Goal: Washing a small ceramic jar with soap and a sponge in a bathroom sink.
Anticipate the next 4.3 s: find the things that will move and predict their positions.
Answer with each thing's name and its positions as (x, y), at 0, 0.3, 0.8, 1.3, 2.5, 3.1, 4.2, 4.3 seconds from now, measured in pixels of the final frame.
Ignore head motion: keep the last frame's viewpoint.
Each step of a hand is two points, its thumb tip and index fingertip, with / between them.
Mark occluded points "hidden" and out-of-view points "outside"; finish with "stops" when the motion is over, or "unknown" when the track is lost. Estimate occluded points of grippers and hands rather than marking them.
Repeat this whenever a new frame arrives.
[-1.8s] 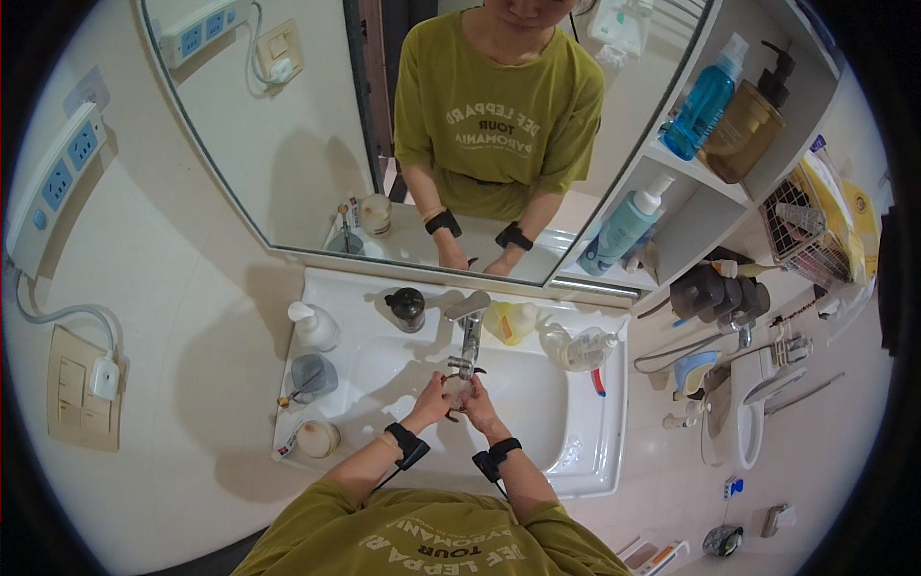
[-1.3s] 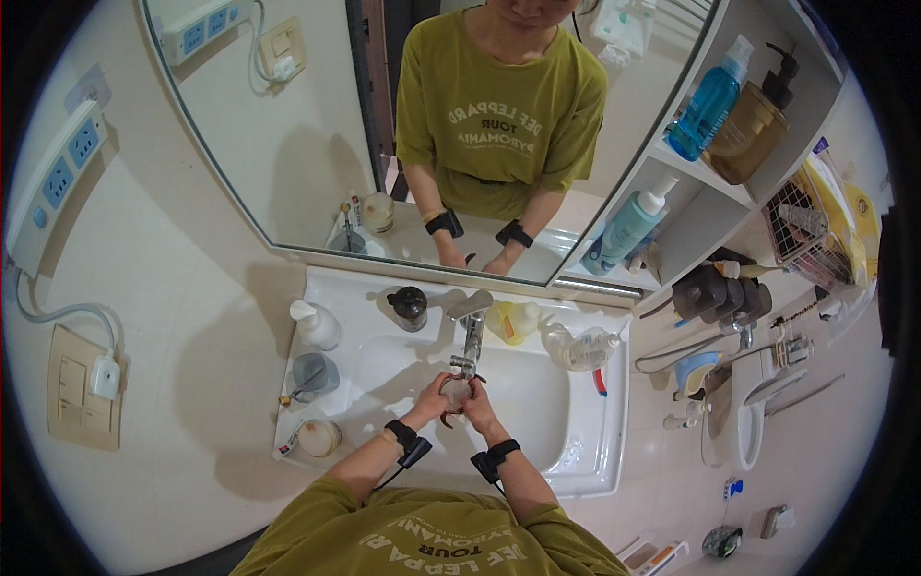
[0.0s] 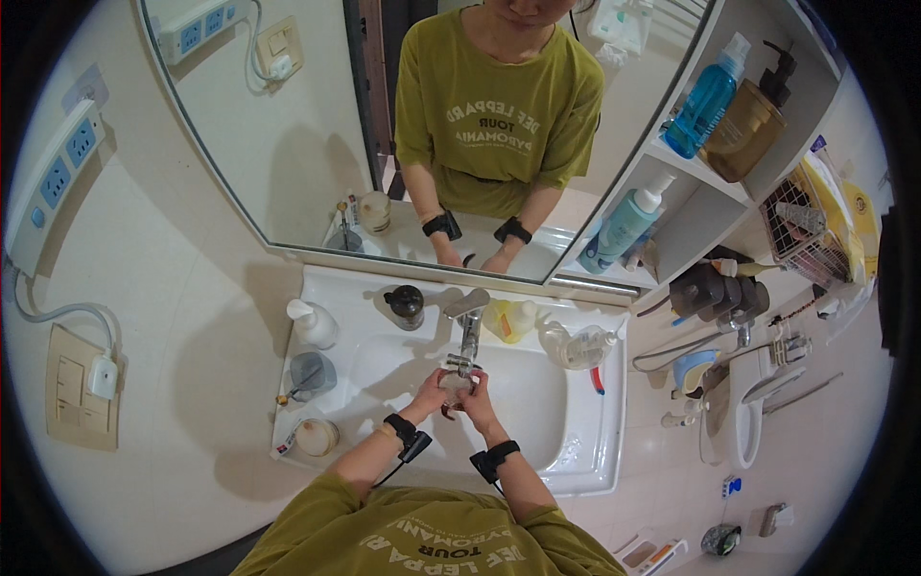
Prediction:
small cream ceramic jar with brown rim and prongs: (456, 389) (455, 389) (457, 390) (456, 389) (451, 394) (459, 392) (460, 411) (461, 410)
right hand: (458, 393)/(468, 375) (463, 394)/(470, 383) (460, 404)/(460, 388) (458, 401)/(461, 388) (472, 378)/(455, 382) (470, 380)/(462, 379) (467, 391)/(465, 403) (466, 390)/(464, 404)

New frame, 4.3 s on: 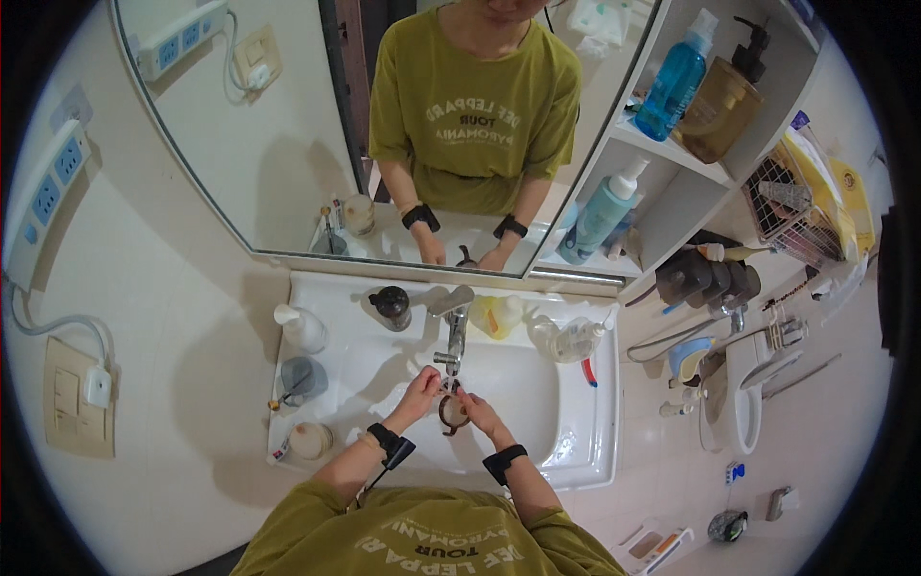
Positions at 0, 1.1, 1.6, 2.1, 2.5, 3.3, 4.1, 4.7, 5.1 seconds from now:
small cream ceramic jar with brown rim and prongs: (455, 409) (446, 399) (451, 398) (457, 394) (464, 387) (456, 390) (446, 398) (444, 400) (451, 395)
left hand: (441, 381)/(439, 382) (439, 385)/(441, 381) (443, 401)/(443, 403) (448, 389)/(442, 374) (453, 387)/(446, 388) (450, 391)/(452, 391) (435, 388)/(435, 384) (444, 397)/(440, 388) (451, 394)/(443, 382)
right hand: (459, 389)/(458, 402) (458, 377)/(443, 385) (460, 380)/(458, 384) (451, 396)/(459, 374) (451, 393)/(474, 370) (454, 389)/(462, 371) (451, 397)/(448, 386) (449, 399)/(447, 387) (453, 395)/(454, 375)

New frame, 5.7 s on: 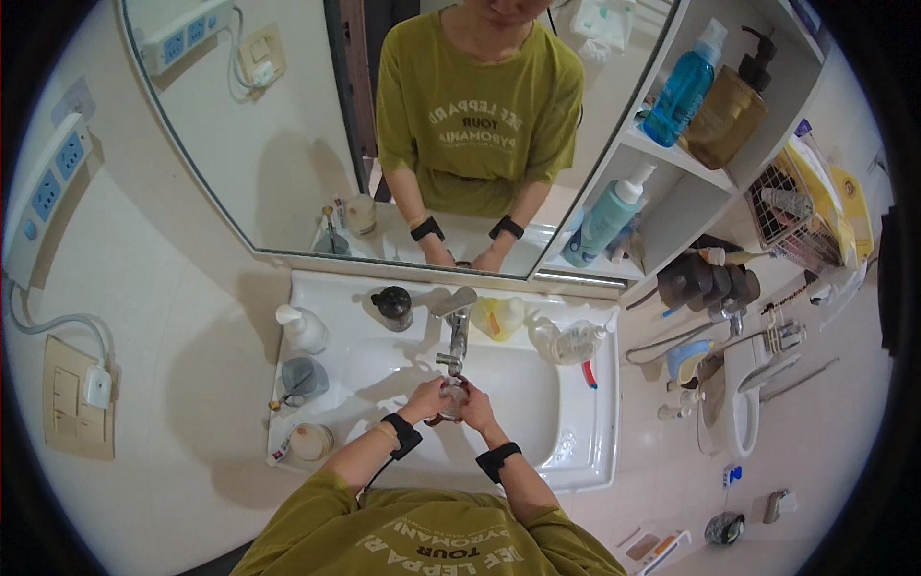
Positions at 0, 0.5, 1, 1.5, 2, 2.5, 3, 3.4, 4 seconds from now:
left hand: (452, 400)/(445, 386) (450, 399)/(446, 386) (447, 396)/(441, 383) (447, 396)/(439, 386) (441, 391)/(434, 386) (443, 400)/(445, 401) (440, 395)/(443, 395) (443, 389)/(444, 388) (442, 383)/(444, 385)
right hand: (456, 400)/(457, 379) (450, 396)/(455, 373) (448, 397)/(448, 381) (454, 393)/(452, 380) (465, 400)/(468, 371) (453, 386)/(455, 380) stops

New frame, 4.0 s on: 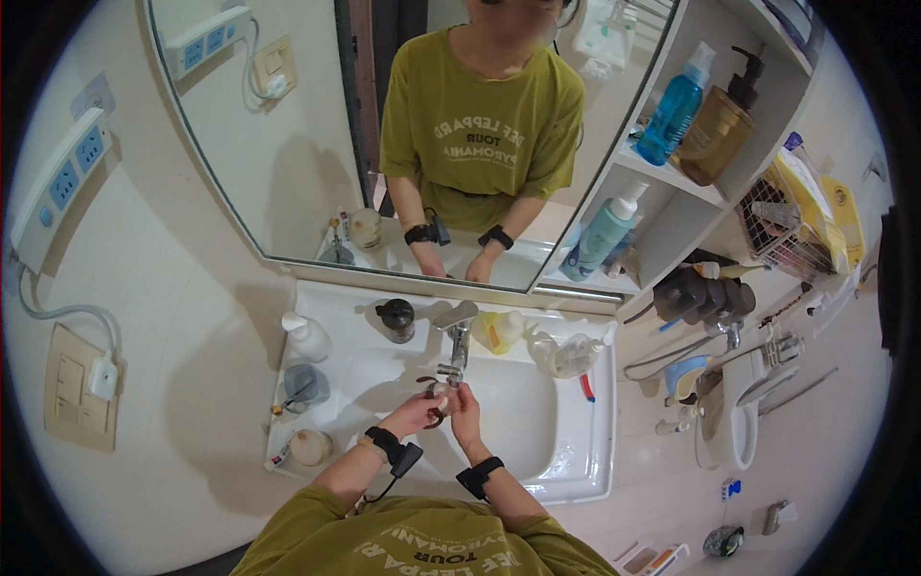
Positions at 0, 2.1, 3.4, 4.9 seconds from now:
small cream ceramic jar with brown rim and prongs: (439, 400) (456, 422) (492, 425) (494, 423)
left hand: (442, 394)/(444, 396) (438, 414)/(435, 405) (450, 389)/(456, 398) (440, 377)/(448, 382)
right hand: (450, 394)/(450, 382) (471, 419)/(453, 414) (505, 427)/(492, 418) (506, 424)/(495, 416)

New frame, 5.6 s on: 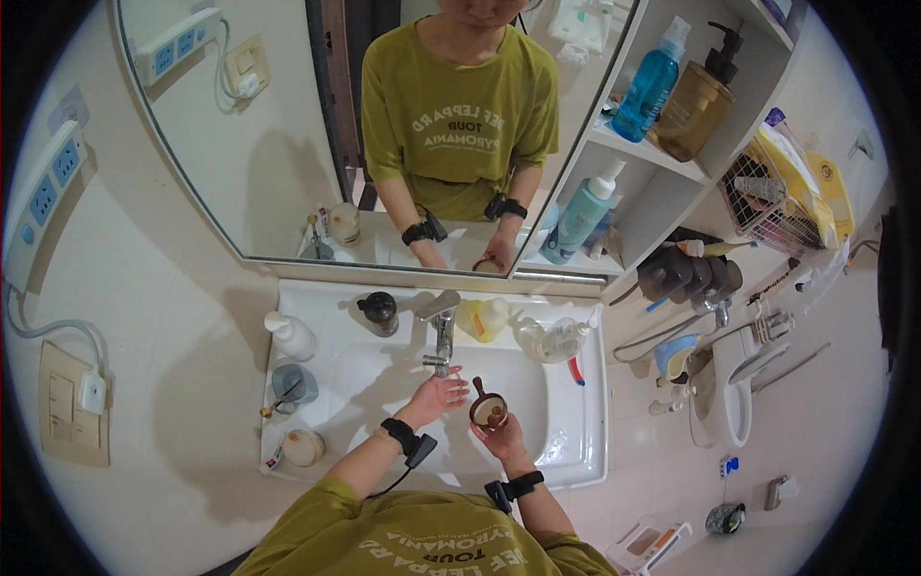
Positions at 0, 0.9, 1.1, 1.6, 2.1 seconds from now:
small cream ceramic jar with brown rim and prongs: (488, 410) (457, 408) (456, 402) (454, 407) (444, 410)
left hand: (447, 373)/(461, 370) (462, 420)/(468, 391) (456, 413)/(465, 388) (425, 393)/(428, 388) (433, 399)/(442, 395)
right hand: (501, 412)/(488, 405) (468, 396)/(448, 395) (478, 388)/(447, 389) (475, 393)/(442, 394) (469, 394)/(466, 403)

